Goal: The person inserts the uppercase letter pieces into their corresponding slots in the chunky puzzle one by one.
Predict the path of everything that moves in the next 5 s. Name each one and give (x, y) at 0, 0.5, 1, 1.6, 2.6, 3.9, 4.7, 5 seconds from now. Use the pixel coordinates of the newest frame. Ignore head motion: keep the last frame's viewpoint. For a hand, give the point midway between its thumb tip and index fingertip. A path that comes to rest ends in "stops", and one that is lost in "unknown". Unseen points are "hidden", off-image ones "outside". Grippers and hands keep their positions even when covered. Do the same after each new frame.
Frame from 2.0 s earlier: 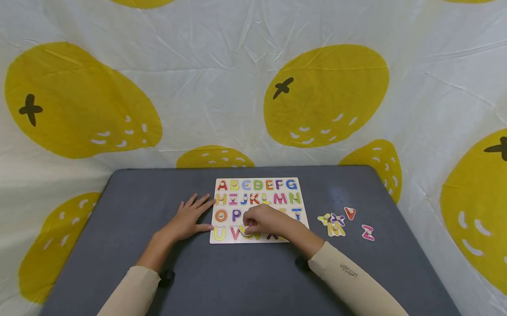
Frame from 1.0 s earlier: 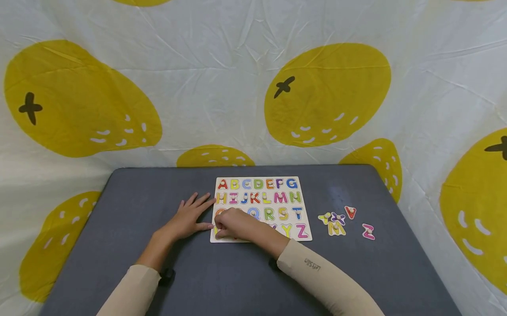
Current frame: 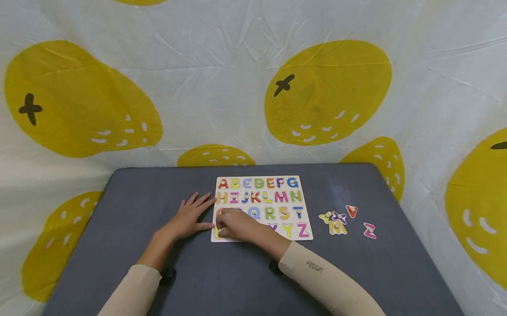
red letter V piece: (352, 211) (352, 211) (352, 211) hidden (351, 209) (272, 219) (237, 230) (235, 230)
right hand: (224, 235) (224, 233) (259, 220) (328, 204) (357, 211) (277, 219) (241, 231) (239, 231)

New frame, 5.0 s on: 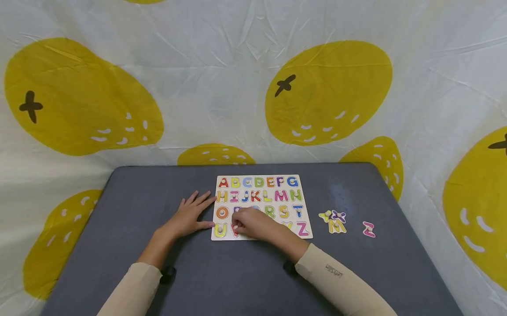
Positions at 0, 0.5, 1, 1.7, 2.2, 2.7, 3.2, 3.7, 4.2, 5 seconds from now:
yellow-orange letter W piece: (337, 226) (337, 226) (337, 226) (337, 226) (335, 227) (329, 226) (302, 226) (273, 229) (256, 230) (252, 229)
right hand: (239, 230) (246, 226) (294, 212) (338, 225) (340, 227) (334, 225) (309, 225) (281, 230) (264, 233) (258, 231)

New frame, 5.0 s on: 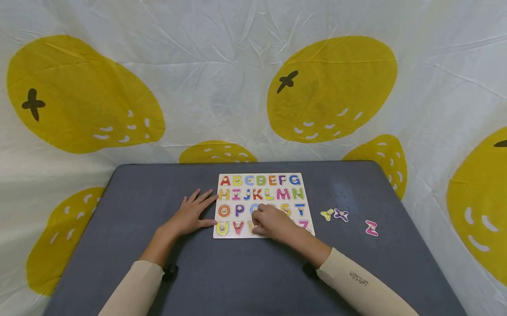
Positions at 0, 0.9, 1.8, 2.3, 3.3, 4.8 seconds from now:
purple letter X piece: (341, 214) (341, 214) (340, 216) (340, 215) (298, 220) (275, 227)
right hand: (260, 230) (297, 217) (347, 217) (346, 216) (302, 222) (293, 221)

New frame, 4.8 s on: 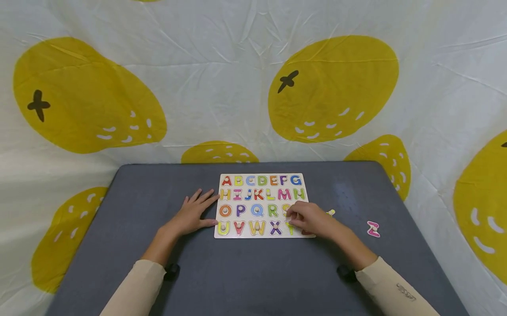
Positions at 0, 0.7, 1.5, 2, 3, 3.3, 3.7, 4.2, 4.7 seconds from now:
yellow letter Y piece: (331, 212) (328, 215) (323, 214) (303, 221) (291, 227) stops
right hand: (294, 221) (333, 214) (330, 216) (310, 225) (300, 228) (313, 223) (351, 217) (376, 225) (381, 232)

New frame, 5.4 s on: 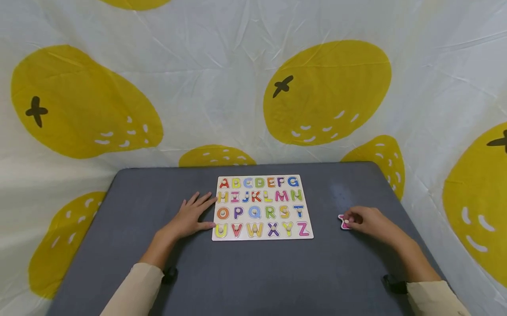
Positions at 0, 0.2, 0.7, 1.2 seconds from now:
pink letter Z piece: (345, 221) (333, 220) (311, 224) hidden
right hand: (352, 225) (340, 223) (317, 226) unknown

